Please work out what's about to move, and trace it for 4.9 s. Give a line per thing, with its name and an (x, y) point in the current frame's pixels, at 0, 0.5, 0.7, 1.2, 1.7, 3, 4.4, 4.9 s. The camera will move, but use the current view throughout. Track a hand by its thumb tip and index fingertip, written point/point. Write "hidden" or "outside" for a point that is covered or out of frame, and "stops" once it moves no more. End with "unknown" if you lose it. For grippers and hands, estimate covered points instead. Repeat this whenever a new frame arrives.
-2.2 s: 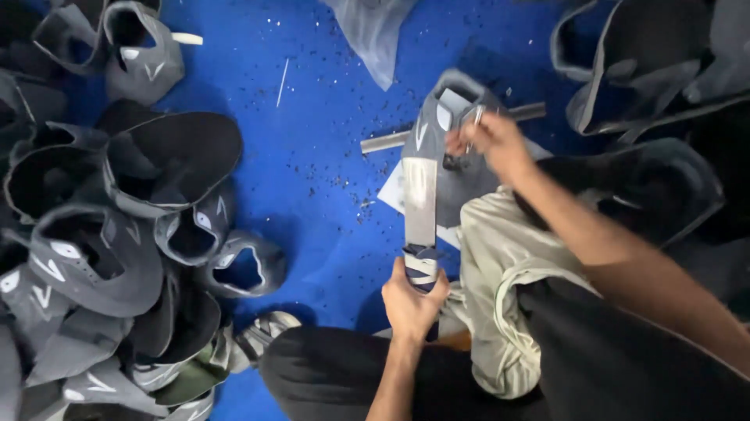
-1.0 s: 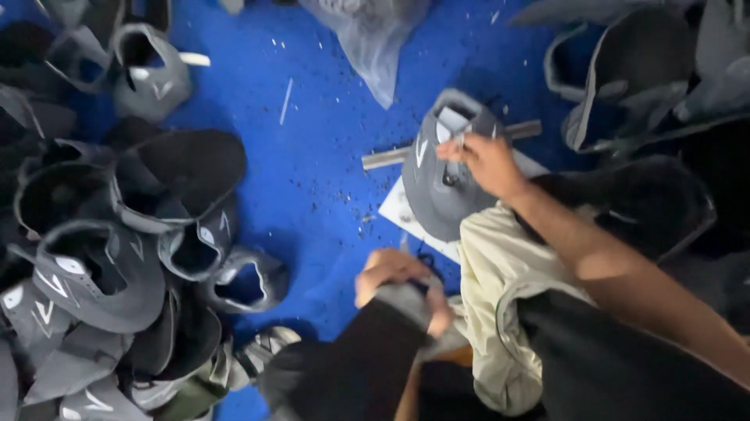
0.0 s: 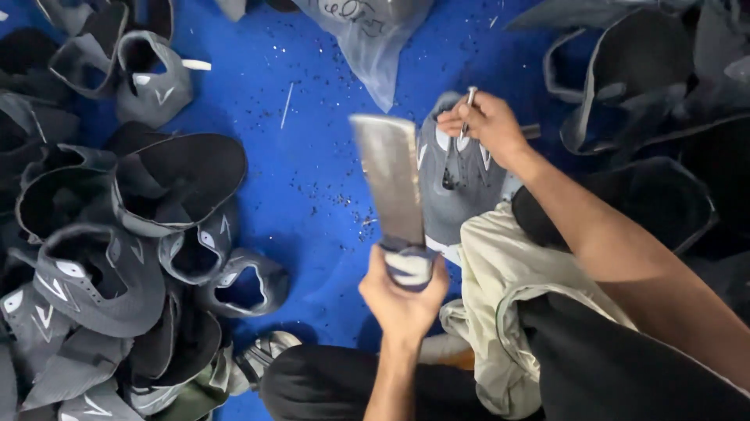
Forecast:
flat metal striking bar with taped handle: (396, 210) (421, 214) (383, 223) (364, 333) (286, 371) (418, 202) (416, 300) (416, 300)
small metal hole punch: (466, 113) (479, 106) (444, 127) (433, 172) (439, 141) hidden (518, 107) (577, 133)
grey shoe upper: (459, 173) (459, 173) (459, 173) (459, 173) (459, 173) (459, 173) (453, 118) hidden
grey shoe upper: (633, 80) (633, 80) (633, 80) (633, 80) (633, 80) (633, 80) (633, 80) (608, 62)
left hand: (442, 256)/(414, 251) (443, 255)/(420, 245) (423, 269)/(403, 265) (422, 276)/(406, 271) (420, 299)/(380, 288) (440, 239)/(414, 232) (419, 119)/(398, 114) (392, 254)/(397, 254)
right hand: (461, 105)/(456, 113) (477, 97)/(471, 104) (436, 141)/(431, 142) (435, 175)/(420, 175) (433, 150)/(430, 151) (439, 148)/(429, 136) (506, 108)/(498, 108) (557, 133)/(574, 118)

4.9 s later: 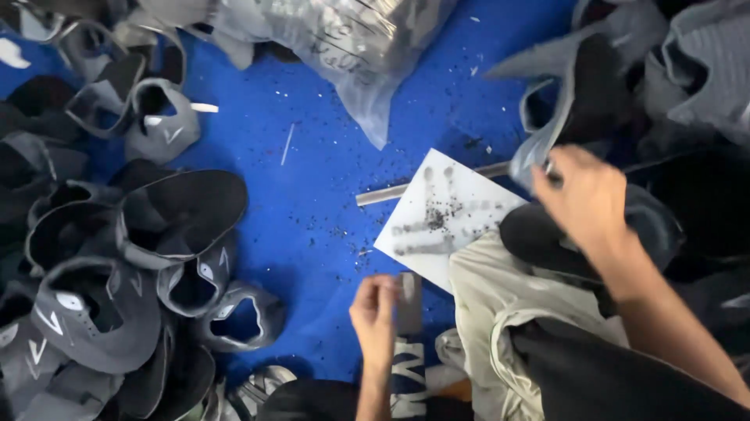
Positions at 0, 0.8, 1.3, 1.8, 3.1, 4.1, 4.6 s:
flat metal striking bar with taped handle: (408, 339) (408, 339) (408, 339) (408, 339) (380, 262) (432, 232) (407, 268)
small metal hole punch: (551, 171) hidden hidden (468, 170) (454, 176) (449, 185) (451, 161)
grey shoe upper: (571, 111) (430, 109) (447, 192) stops
left hand: (388, 284)/(394, 285) (410, 131)/(420, 105) (432, 250)/(441, 225) (436, 355)/(398, 310) (430, 313)/(405, 307) (441, 271)/(423, 270) (440, 262)/(414, 256)
right hand: (534, 171)/(547, 158) (461, 135)/(449, 104) (487, 254)/(467, 224) (461, 179)/(456, 176) (452, 171)/(444, 178) (452, 183)/(441, 179) (447, 167)/(441, 166)

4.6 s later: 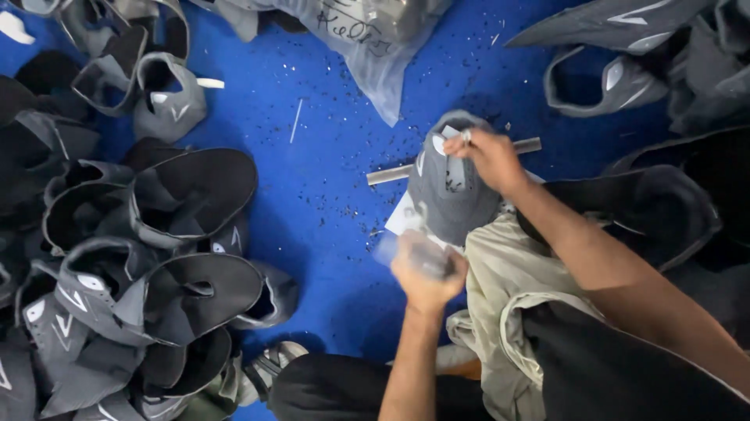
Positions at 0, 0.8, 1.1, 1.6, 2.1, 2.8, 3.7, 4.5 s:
flat metal striking bar with taped handle: (416, 257) (431, 218) (379, 238) (425, 229) (400, 279) (418, 218) (350, 336) (425, 313)
small metal hole punch: (465, 140) (482, 116) (435, 162) (437, 168) (438, 174) (436, 151) (439, 124) (511, 139)
grey shoe upper: (454, 179) (454, 179) (454, 179) (454, 179) (454, 179) (454, 179) (454, 179) (457, 152)
left hand: (450, 249)/(423, 243) (453, 265)/(429, 251) (423, 286)/(403, 282) (439, 273)/(417, 270) (431, 271)/(414, 269) (442, 261)/(418, 254) (427, 246)/(400, 242) (431, 155)/(411, 153)
right hand: (461, 147)/(454, 146) (482, 111)/(474, 109) (432, 165)/(427, 167) (437, 186)/(430, 181) (437, 177)/(425, 172) (434, 159)/(428, 156) (436, 131)/(432, 130) (512, 140)/(505, 128)

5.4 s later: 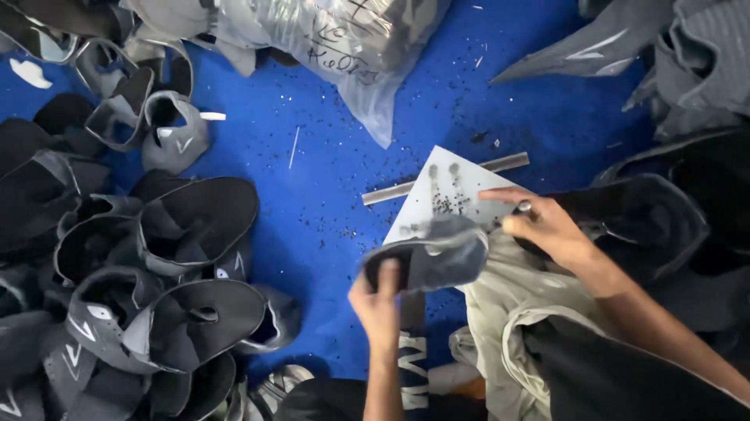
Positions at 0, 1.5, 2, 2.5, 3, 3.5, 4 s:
flat metal striking bar with taped handle: (412, 345) (412, 345) (401, 297) (429, 257) (371, 381) (334, 308) (387, 239)
small metal hole punch: (523, 209) (460, 182) (454, 194) (464, 173) (453, 187) (450, 166) (454, 151)
grey shoe upper: (428, 257) (443, 195) stops
left hand: (389, 263)/(390, 256) (437, 368)/(400, 315) (441, 362)/(391, 312) (450, 301)/(429, 294) (432, 308)/(412, 308) (437, 306)/(395, 285) (436, 287)/(408, 277)
right hand: (499, 229)/(487, 202) (457, 186)/(449, 185) (455, 199)/(450, 202) (458, 174)/(451, 179) (454, 190)/(446, 194) (447, 169)/(437, 173) (448, 151)/(445, 156)

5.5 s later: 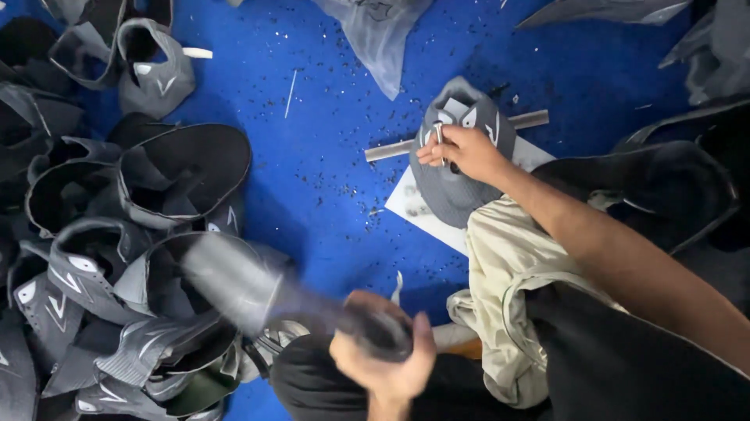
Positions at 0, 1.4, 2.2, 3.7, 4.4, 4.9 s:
flat metal striking bar with taped handle: (293, 304) (431, 189) (392, 193) (416, 296) stops
small metal hole punch: (439, 140) hidden (457, 90) (643, 23) hidden hidden
grey shoe upper: (609, 9) (609, 9) (609, 9) (609, 9) (459, 196) (457, 115)
left hand: (423, 307)/(386, 298) (445, 241)/(417, 236) (432, 244)/(409, 235) (353, 233)/(359, 228) (408, 224)/(413, 193) (429, 158)/(438, 132)
right hand: (436, 149)/(431, 151) (445, 148)/(431, 146) (445, 95)/(446, 103) outside/(657, 10) (503, 204)/(512, 153) (499, 105)/(474, 72)

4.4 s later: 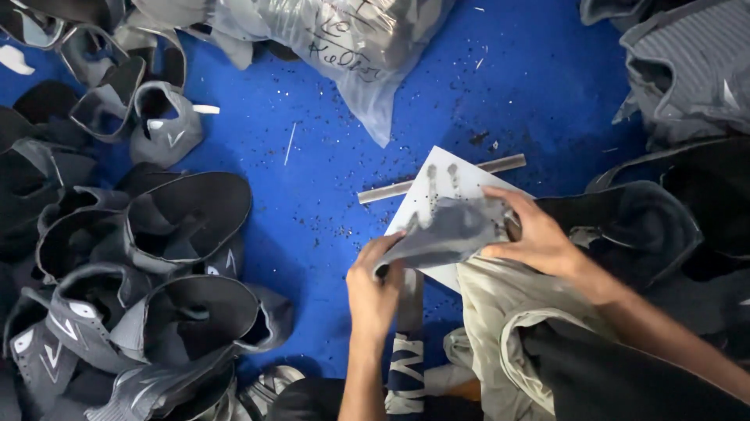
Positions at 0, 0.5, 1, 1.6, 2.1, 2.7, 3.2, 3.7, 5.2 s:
flat metal striking bar with taped handle: (408, 339) (408, 339) (408, 339) (408, 339) (414, 346) (432, 261) (347, 279) (422, 246) (384, 314)
small metal hole punch: hidden hidden hidden hidden (452, 188) (455, 218) (453, 174) (463, 162) (448, 158)
grey shoe upper: (443, 234) (439, 161) (444, 168) (448, 195) stops
left hand: (397, 262)/(400, 232) (415, 199)/(423, 176) (407, 217)/(418, 192) (445, 297)/(447, 260) (439, 391)/(406, 361) (447, 303)/(424, 298) (443, 328)/(400, 330) (448, 295)/(426, 289) (447, 268)/(415, 254)
right hand: (486, 240)/(491, 193) (477, 150)/(452, 122) (488, 166)/(451, 139) (477, 191)/(479, 186) (449, 193)/(445, 195) (454, 216)/(438, 208) (449, 180)/(442, 185) (457, 161)/(450, 169) (448, 160)/(440, 162)

